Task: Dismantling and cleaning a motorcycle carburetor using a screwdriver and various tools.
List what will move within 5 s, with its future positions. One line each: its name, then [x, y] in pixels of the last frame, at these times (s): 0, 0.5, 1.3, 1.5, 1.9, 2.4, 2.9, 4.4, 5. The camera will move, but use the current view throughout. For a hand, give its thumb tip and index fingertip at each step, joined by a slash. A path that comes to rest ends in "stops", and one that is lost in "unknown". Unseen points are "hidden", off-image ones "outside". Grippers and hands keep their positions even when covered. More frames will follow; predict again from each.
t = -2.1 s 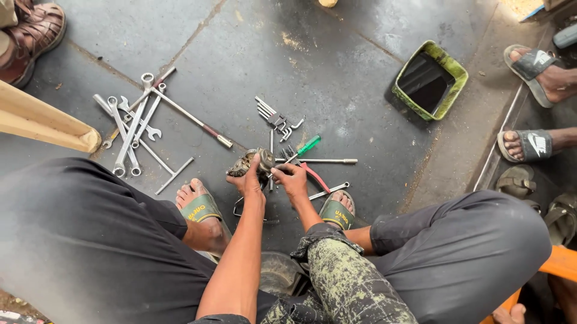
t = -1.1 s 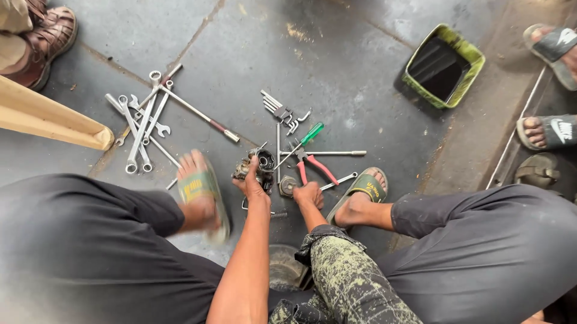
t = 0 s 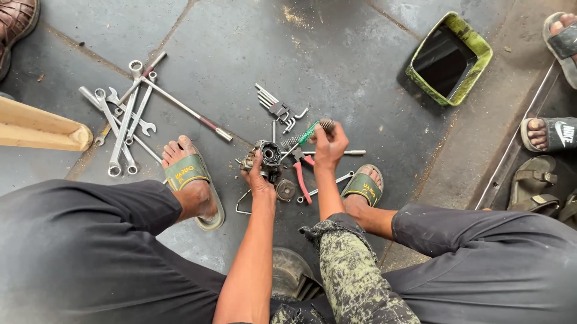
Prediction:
metal carburetor body: [263, 159] [266, 157] [273, 145] [269, 140] [267, 128] [268, 127] [266, 128] [263, 121] [259, 122]
round metal carburetor cap: [285, 190] [285, 190] hidden hidden hidden hidden hidden hidden [317, 127]
long coil spring: [305, 136] [285, 143] [269, 147] [263, 143] [249, 122] [240, 122] [248, 132] [239, 130] [237, 131]
left hand: [259, 152]/[249, 156] [265, 149]/[249, 155] [263, 130]/[270, 127] [254, 124]/[267, 122] [252, 116]/[259, 116] [246, 111]/[262, 110] [251, 108]/[256, 112] [248, 106]/[242, 114] [246, 106]/[238, 115]
right hand: [318, 124]/[319, 123] [285, 138]/[290, 132] [283, 140]/[273, 126] [276, 131]/[266, 118] [272, 128]/[259, 111] [270, 106]/[261, 98] [283, 124]/[270, 107] [275, 206]/[279, 186] [331, 128]/[320, 111]

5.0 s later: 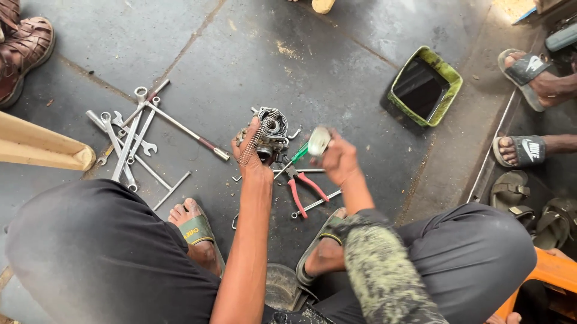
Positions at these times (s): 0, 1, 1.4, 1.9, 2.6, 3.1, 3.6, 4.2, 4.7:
metal carburetor body: [267, 135] [276, 138] [281, 137] [284, 142] stops
round metal carburetor cap: [318, 141] [319, 118] [328, 101] [309, 119] [326, 111] [328, 105] [323, 108] [310, 111] [300, 118]
long coil spring: [253, 143] [289, 127] [300, 118] [301, 126] [299, 110] [304, 114] [305, 119] [296, 128] hidden
left hand: [256, 120]/[246, 129] [263, 125]/[256, 126] [269, 126]/[262, 125] [275, 129]/[266, 129] [275, 126]/[267, 128] [277, 127]/[268, 128] [281, 126]/[270, 128] [282, 126]/[272, 128] [277, 126]/[271, 125]
right hand: [333, 142]/[321, 127] [303, 133]/[293, 120] [315, 113]/[305, 102] [294, 136]/[293, 113] [330, 91]/[305, 91] [327, 88]/[314, 83] [317, 97]/[312, 87] [296, 126]/[309, 95] [286, 132]/[306, 109]

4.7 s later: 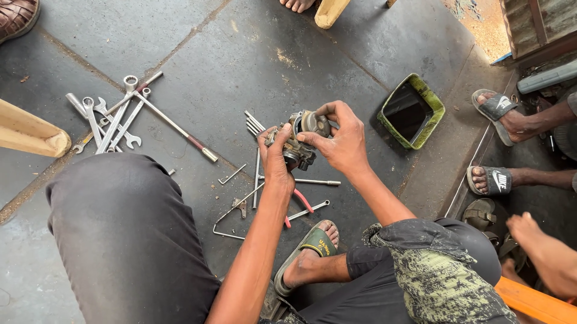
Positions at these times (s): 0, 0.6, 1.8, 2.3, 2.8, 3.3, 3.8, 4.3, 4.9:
metal carburetor body: [292, 145] [292, 144] [292, 139] [291, 137] [284, 140] [280, 141] [268, 143] [241, 151] [233, 155]
round metal carburetor cap: [312, 124] [309, 128] [308, 132] [306, 132] [296, 128] [291, 129] [278, 134] [249, 139] [240, 143]
left hand: [286, 129]/[276, 127] [286, 130]/[276, 126] [290, 137]/[273, 120] [291, 139]/[269, 119] [291, 134]/[256, 124] [286, 134]/[260, 125] [276, 137]/[254, 129] [249, 142]/[226, 137] [239, 145]/[220, 143]
right hand: [297, 136]/[318, 115] [291, 142]/[316, 127] [303, 143]/[311, 118] [301, 143]/[311, 119] [295, 128]/[301, 117] [291, 129]/[297, 119] [305, 111]/[299, 114] [274, 191]/[272, 181] [272, 181]/[275, 177]

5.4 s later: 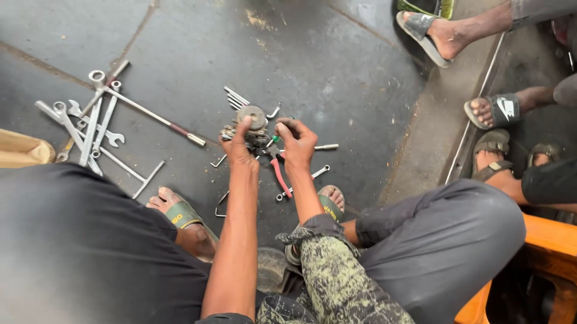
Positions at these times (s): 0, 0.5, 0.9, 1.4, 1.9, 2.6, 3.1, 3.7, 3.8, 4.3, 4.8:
metal carburetor body: [247, 132] [248, 131] [249, 131] [248, 130] [245, 131] [245, 132] [236, 138] [228, 145] [231, 144] [238, 138] [248, 140]
round metal carburetor cap: [252, 119] [257, 120] [259, 121] [257, 121] [254, 120] [254, 122] [243, 125] [233, 133] [237, 133] [250, 132] [263, 138]
left hand: [248, 120]/[233, 120] [255, 123]/[229, 125] [257, 123]/[230, 123] [255, 123]/[230, 124] [251, 123]/[227, 125] [252, 125]/[227, 126] [241, 127]/[217, 130] [233, 135]/[210, 139] [235, 135]/[212, 139] [250, 134]/[222, 128] [263, 142]/[231, 128]
right hand: [279, 125]/[279, 120] [271, 139]/[275, 134] [268, 137]/[271, 132] [266, 136]/[267, 134] [266, 139]/[270, 138] [261, 135]/[265, 136] [262, 155]/[266, 158] [241, 200]/[247, 199] [246, 190]/[247, 191] [273, 109]/[272, 103] [264, 123]/[265, 117]

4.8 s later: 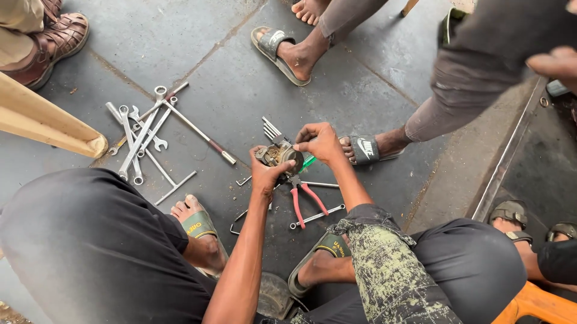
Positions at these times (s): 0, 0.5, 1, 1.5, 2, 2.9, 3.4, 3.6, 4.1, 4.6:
metal carburetor body: [278, 159] [280, 159] [278, 162] [279, 162] [276, 163] [271, 162] [267, 161] [274, 159] [287, 154] [290, 155]
round metal carburetor cap: [292, 160] [295, 162] [293, 163] [294, 164] [292, 166] [282, 159] [278, 155] [283, 151] [297, 144] [303, 145]
green-handled screwdriver: [304, 166] [304, 166] [304, 166] [304, 166] [304, 166] [304, 166] [305, 158] [349, 106] [410, 63] [401, 56]
left hand: [292, 163]/[265, 146] [297, 166]/[270, 147] [296, 167]/[268, 150] [296, 167]/[267, 151] [296, 168]/[267, 153] [282, 161]/[257, 152] [275, 158]/[256, 152] [278, 154]/[261, 147] [295, 145]/[272, 145] [300, 147]/[275, 143]
right hand: [296, 147]/[298, 142] [298, 151]/[301, 145] [297, 152]/[300, 146] [297, 150]/[301, 146] [299, 149]/[298, 144] [302, 156]/[306, 162] [287, 177]/[285, 181] [321, 142]/[319, 146] [363, 86]/[378, 76] [354, 85]/[367, 76]

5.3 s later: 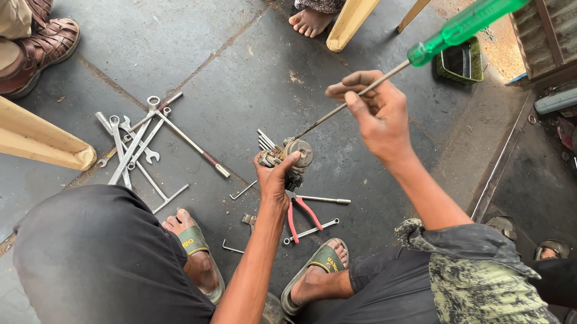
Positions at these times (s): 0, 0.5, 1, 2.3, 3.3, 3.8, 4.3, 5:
green-handled screwdriver: [401, 67] [399, 63] [400, 64] [428, 83] [428, 86] [420, 84] [414, 73] [427, 84]
right hand: [346, 92]/[346, 82] [347, 94]/[347, 87] [348, 91]/[343, 78] [453, 68]/[436, 65] [426, 85]/[429, 65] [417, 90]/[402, 65] [372, 92]/[369, 85] [381, 102]/[381, 99]

